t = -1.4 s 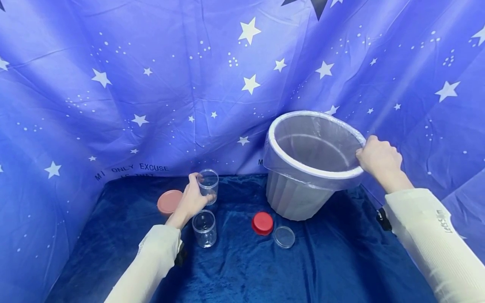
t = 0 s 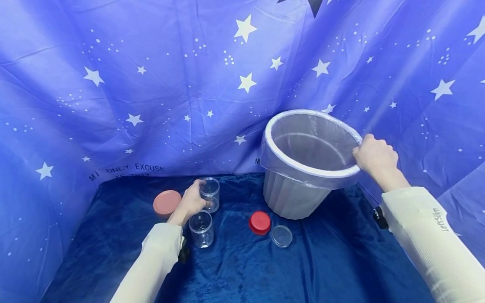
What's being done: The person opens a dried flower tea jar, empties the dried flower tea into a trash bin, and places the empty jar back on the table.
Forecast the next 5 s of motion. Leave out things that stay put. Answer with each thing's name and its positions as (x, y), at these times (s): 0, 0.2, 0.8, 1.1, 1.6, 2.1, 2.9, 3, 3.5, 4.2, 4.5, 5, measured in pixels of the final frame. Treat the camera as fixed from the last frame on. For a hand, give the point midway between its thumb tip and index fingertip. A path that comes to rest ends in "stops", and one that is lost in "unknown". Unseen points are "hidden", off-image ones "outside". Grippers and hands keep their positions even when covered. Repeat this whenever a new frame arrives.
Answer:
left hand: (214, 193) (215, 195) (211, 195) (208, 195) (210, 196) (210, 197) (209, 193) (209, 192) (211, 189) (208, 183) (205, 182) (199, 179)
right hand: (371, 147) (371, 147) (371, 147) (371, 147) (371, 147) (371, 147) (371, 139) (371, 138) (377, 136) (369, 130) (356, 128) (329, 125)

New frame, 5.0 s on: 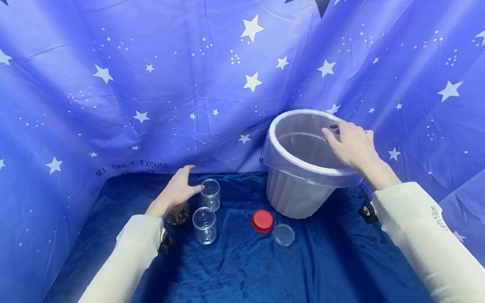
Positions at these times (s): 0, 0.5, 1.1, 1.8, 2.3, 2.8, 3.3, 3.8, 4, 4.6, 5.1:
left hand: (204, 176) (200, 175) (189, 179) (170, 179) (162, 199) (165, 209) (176, 209) (180, 209) stops
right hand: (334, 125) (311, 132) (277, 148) (257, 167) (257, 184) (259, 193) (264, 196) (265, 197) (263, 197) (260, 203) (262, 204)

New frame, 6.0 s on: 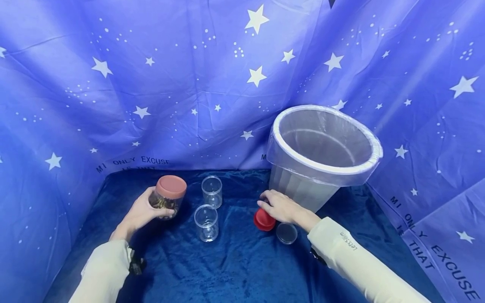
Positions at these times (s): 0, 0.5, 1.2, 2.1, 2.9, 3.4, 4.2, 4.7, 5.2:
clear jar of dried flower tea: (167, 200) (171, 192) (186, 182) (219, 189) (236, 196) (243, 200) (249, 203) stops
salmon pink jar lid: (171, 186) (178, 177) (195, 172) (231, 181) (248, 190) (256, 190) (259, 191) stops
left hand: (172, 199) (177, 190) (191, 184) (223, 191) (241, 200) (248, 201) (252, 206) stops
right hand: (266, 201) (266, 194) (266, 188) (255, 183) (253, 184) (256, 184) (259, 184) stops

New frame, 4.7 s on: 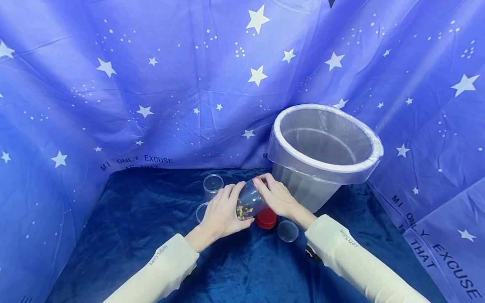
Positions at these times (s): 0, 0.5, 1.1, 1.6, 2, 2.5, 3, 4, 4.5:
salmon pink jar lid: (262, 188) (263, 189) (264, 189) (263, 192) (265, 198) (264, 198) (264, 198) (262, 193) (262, 192)

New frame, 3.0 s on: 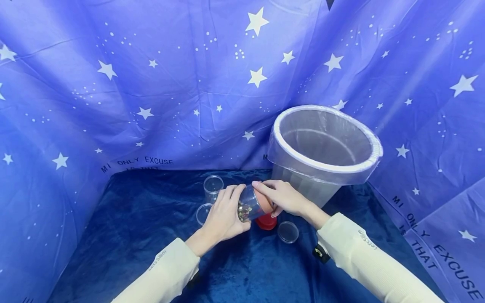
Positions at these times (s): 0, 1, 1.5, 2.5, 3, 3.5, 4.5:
right hand: (261, 186) (262, 185) (268, 179) (267, 189) (266, 189) (266, 189) (265, 182)

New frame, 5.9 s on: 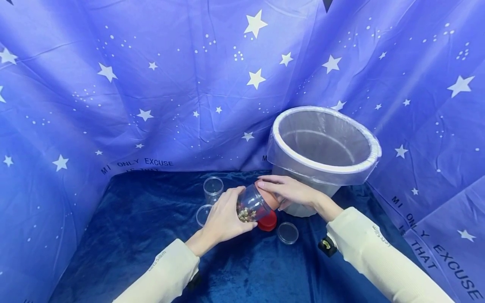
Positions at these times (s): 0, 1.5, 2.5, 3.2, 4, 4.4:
clear jar of dried flower tea: (252, 205) (230, 185) (225, 183) stops
salmon pink jar lid: (268, 194) (260, 184) (258, 186) (254, 186) (245, 200) (242, 206)
left hand: (257, 206) (235, 186) (230, 184) stops
right hand: (265, 182) (261, 176) (259, 178) (255, 179) (247, 198) (243, 205)

